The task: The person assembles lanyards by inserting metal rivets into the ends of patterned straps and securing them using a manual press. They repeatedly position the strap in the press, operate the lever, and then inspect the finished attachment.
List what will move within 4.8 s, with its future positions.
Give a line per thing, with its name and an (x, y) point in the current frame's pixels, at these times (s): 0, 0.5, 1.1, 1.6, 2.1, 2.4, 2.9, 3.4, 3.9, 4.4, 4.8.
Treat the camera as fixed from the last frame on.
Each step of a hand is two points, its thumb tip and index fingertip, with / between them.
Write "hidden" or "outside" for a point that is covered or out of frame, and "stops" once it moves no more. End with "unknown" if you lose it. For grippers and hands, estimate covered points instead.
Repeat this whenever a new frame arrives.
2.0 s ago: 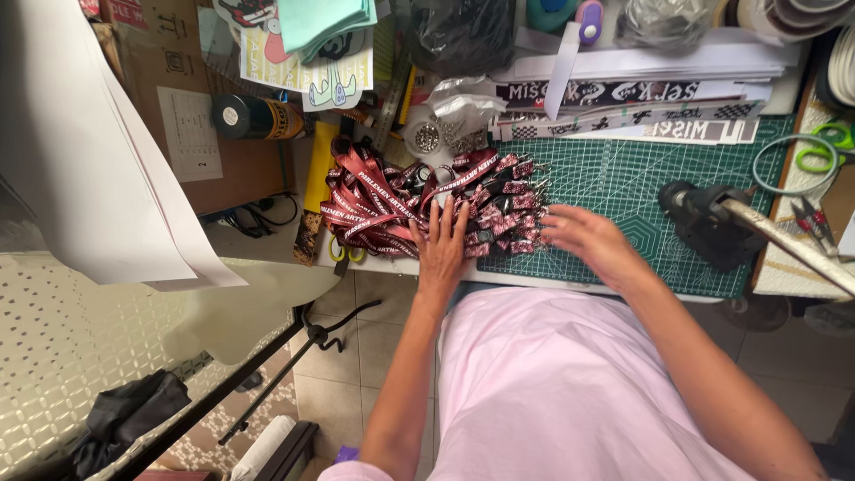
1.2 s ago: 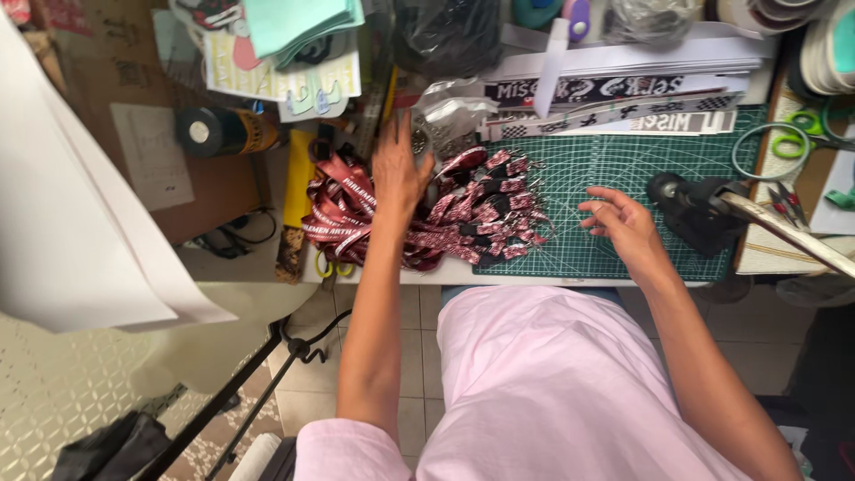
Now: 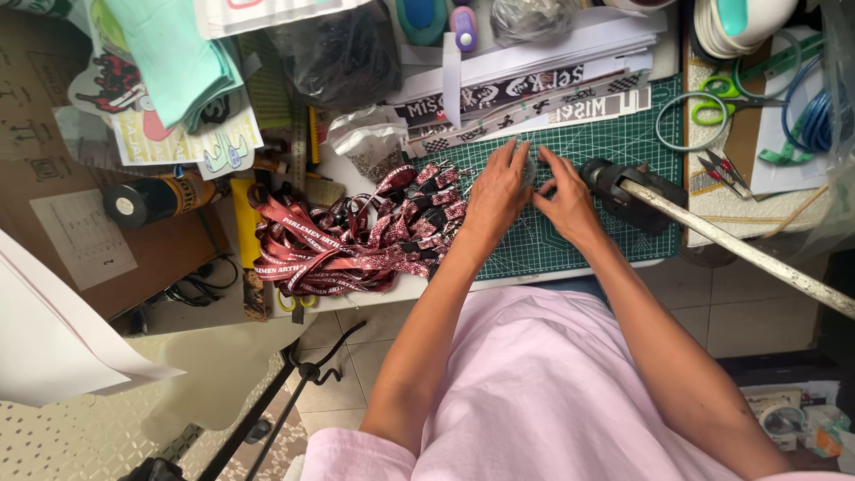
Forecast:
clear round dish with fewer rivets: (526, 174) (521, 173) (502, 204) (498, 201) stops
left hand: (527, 191)/(524, 142) (533, 189)/(518, 143) (506, 217)/(489, 173) (504, 221)/(474, 179) (494, 288)/(484, 283) (495, 286)/(483, 280) (496, 290)/(485, 287) (493, 275)/(483, 268) stops
right hand: (534, 197)/(541, 148) (528, 189)/(531, 150) (518, 198)/(541, 147) (523, 200)/(540, 158) (539, 185)/(545, 174) (536, 200)/(540, 189) (532, 212)/(534, 203) (530, 221)/(529, 209) (519, 182)/(521, 170) (521, 157)/(521, 143) (525, 147)/(523, 139)

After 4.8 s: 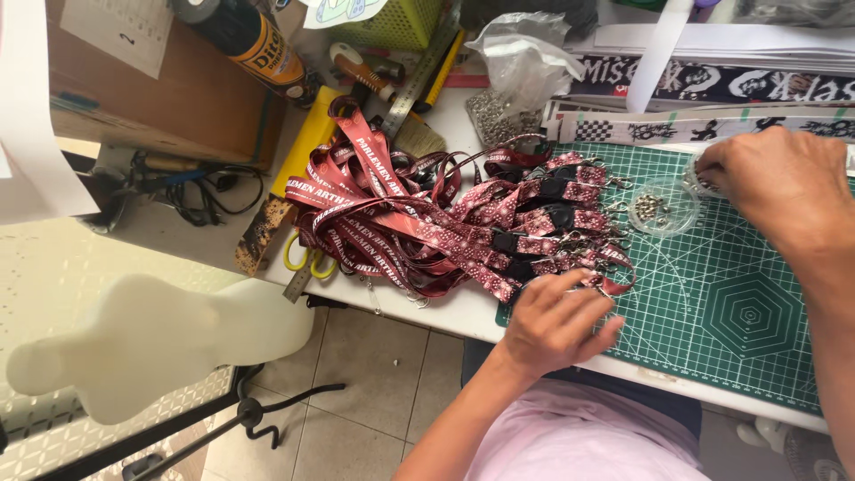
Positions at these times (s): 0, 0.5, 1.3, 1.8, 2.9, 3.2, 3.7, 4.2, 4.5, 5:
red patterned lanyard with black buckle: hidden hidden (460, 193) (395, 122) (537, 323) (576, 339) (608, 345) (530, 313) (530, 259) (551, 246)
pile of red printed lanyards: (438, 216) (438, 216) (385, 220) (383, 195) (378, 189) (391, 202) (391, 191) stops
left hand: (619, 317)/(605, 300) (594, 293)/(595, 284) (517, 241)/(515, 229) (471, 213)/(476, 198) (502, 237)/(485, 203) (515, 261)/(501, 212) (614, 388)/(600, 296) (468, 329)/(464, 304) (465, 203)/(476, 184) (471, 244)/(479, 173)
right hand: (708, 174)/(705, 167) (632, 183)/(634, 166) (532, 182)/(525, 158) (604, 25)/outside (706, 301)/(711, 273) (682, 293)/(688, 281) (666, 354)/(663, 324) (702, 321)/(700, 298) (638, 308)/(627, 282) (648, 330)/(667, 288)

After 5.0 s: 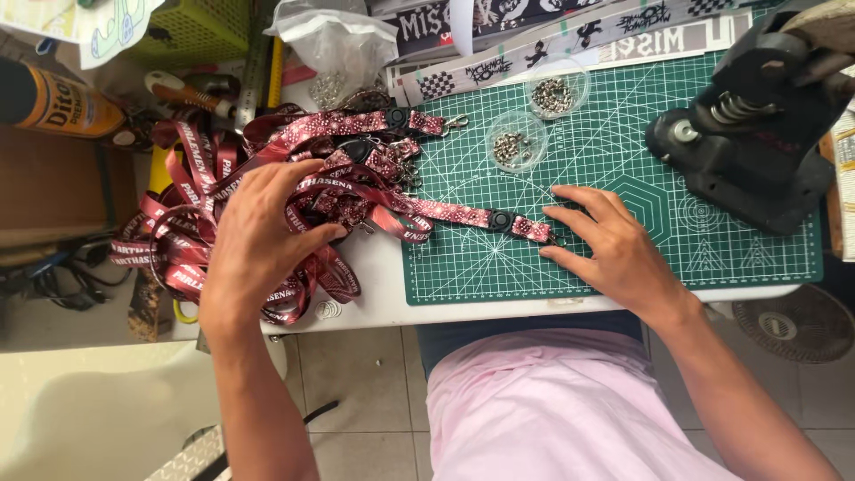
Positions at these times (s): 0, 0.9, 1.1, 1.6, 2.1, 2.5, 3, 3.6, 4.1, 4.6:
red patterned lanyard with black buckle: (421, 210) (376, 192) (376, 192) (376, 192) (376, 192) (376, 192) (376, 192) (376, 192) (385, 202) (385, 203)
left hand: (341, 235)/(317, 162) (410, 162)/(444, 157) (491, 197)/(488, 184) (463, 197)/(462, 175) (444, 197)/(444, 165) (434, 198)/(435, 166) (442, 190)/(439, 166) (457, 199)/(460, 182) (493, 232)/(478, 192) (498, 240)/(488, 203)
right hand: (544, 257)/(546, 211) (525, 305)/(514, 283) (566, 215)/(560, 195) (549, 105)/(551, 93) (551, 110)/(551, 102) (558, 104)/(556, 101) (553, 89)/(563, 78) (605, 172)/(592, 178) (555, 246)/(567, 228) (565, 240)/(563, 222)

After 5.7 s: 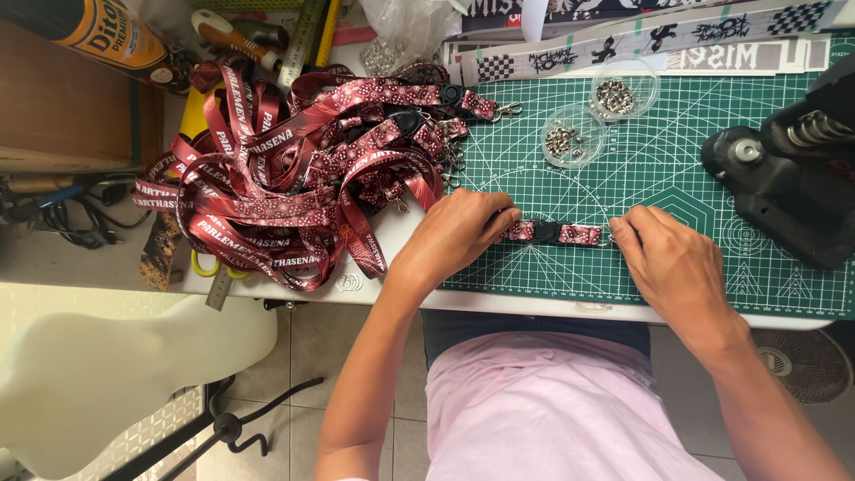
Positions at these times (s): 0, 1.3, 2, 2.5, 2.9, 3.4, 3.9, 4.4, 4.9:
left hand: (521, 211)/(503, 225) (506, 208)/(495, 208) (514, 231)/(502, 226) (498, 242)/(494, 233) (497, 249)/(493, 239) (493, 243)/(487, 237) stops
right hand: (612, 223)/(630, 236) (587, 249)/(591, 223) (631, 248)/(636, 231) (628, 246)/(630, 234) (624, 243)/(632, 239) (619, 244)/(637, 249) (622, 246)/(638, 250) (625, 252)/(637, 258) (623, 254)/(636, 255)

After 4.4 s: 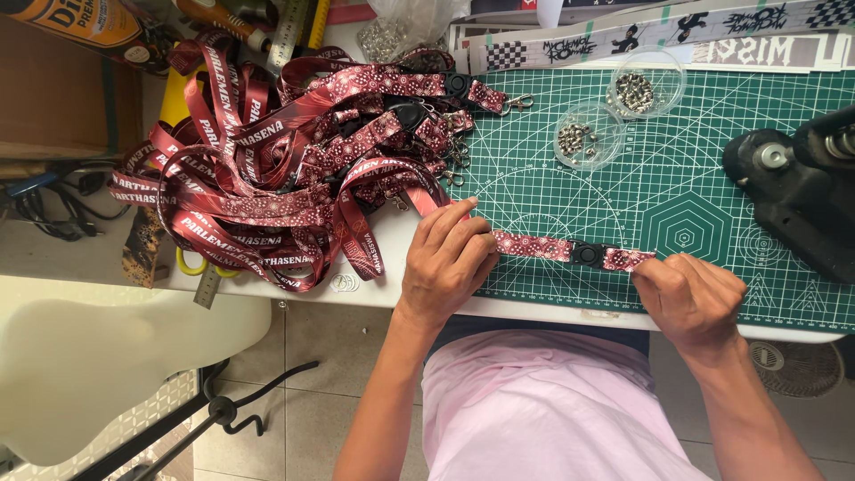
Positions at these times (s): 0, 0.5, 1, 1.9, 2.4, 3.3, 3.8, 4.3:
red patterned lanyard with black buckle: (429, 194) (429, 194) (426, 191) (425, 187) (440, 197) (453, 195) stops
left hand: (496, 242)/(491, 240) (496, 242)/(491, 239) (496, 238)/(490, 232) (492, 244)/(490, 226) (468, 225)/(469, 209) (520, 234)/(554, 232) (516, 232)/(538, 222) (554, 259)/(543, 211)
right hand: (638, 256)/(653, 264) (636, 258)/(651, 262) (629, 248)/(639, 248) (633, 294)/(637, 247) (591, 280)/(606, 248) (588, 270)/(600, 245) (642, 243)/(620, 231) (652, 243)/(620, 238)

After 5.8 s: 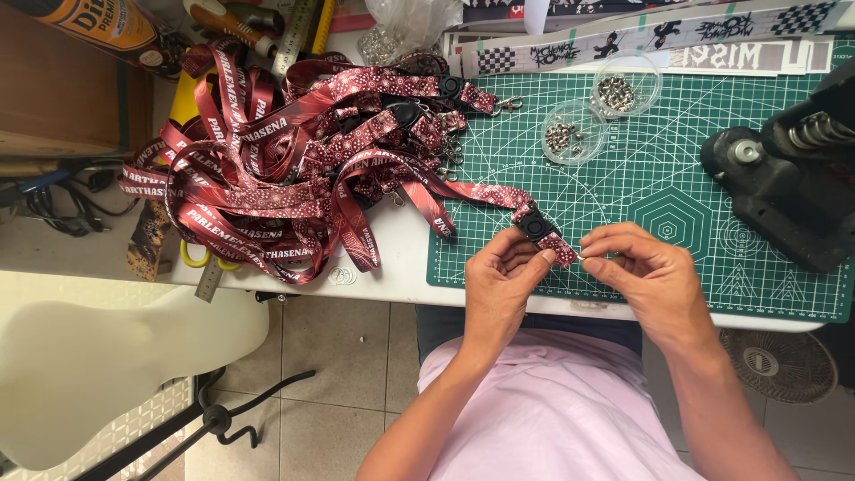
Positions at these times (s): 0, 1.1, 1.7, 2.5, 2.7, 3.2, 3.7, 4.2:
red patterned lanyard with black buckle: (454, 188) (459, 192) (475, 177) (477, 179) stops
left hand: (551, 254)/(546, 232) (558, 261)/(558, 240) stops
right hand: (587, 265)/(584, 252) (573, 265)/(568, 242) (571, 266)/(568, 245) (570, 267)/(564, 249) (569, 269)/(565, 249) (568, 267)/(566, 248) (571, 262)/(568, 245) (570, 258)/(572, 245)

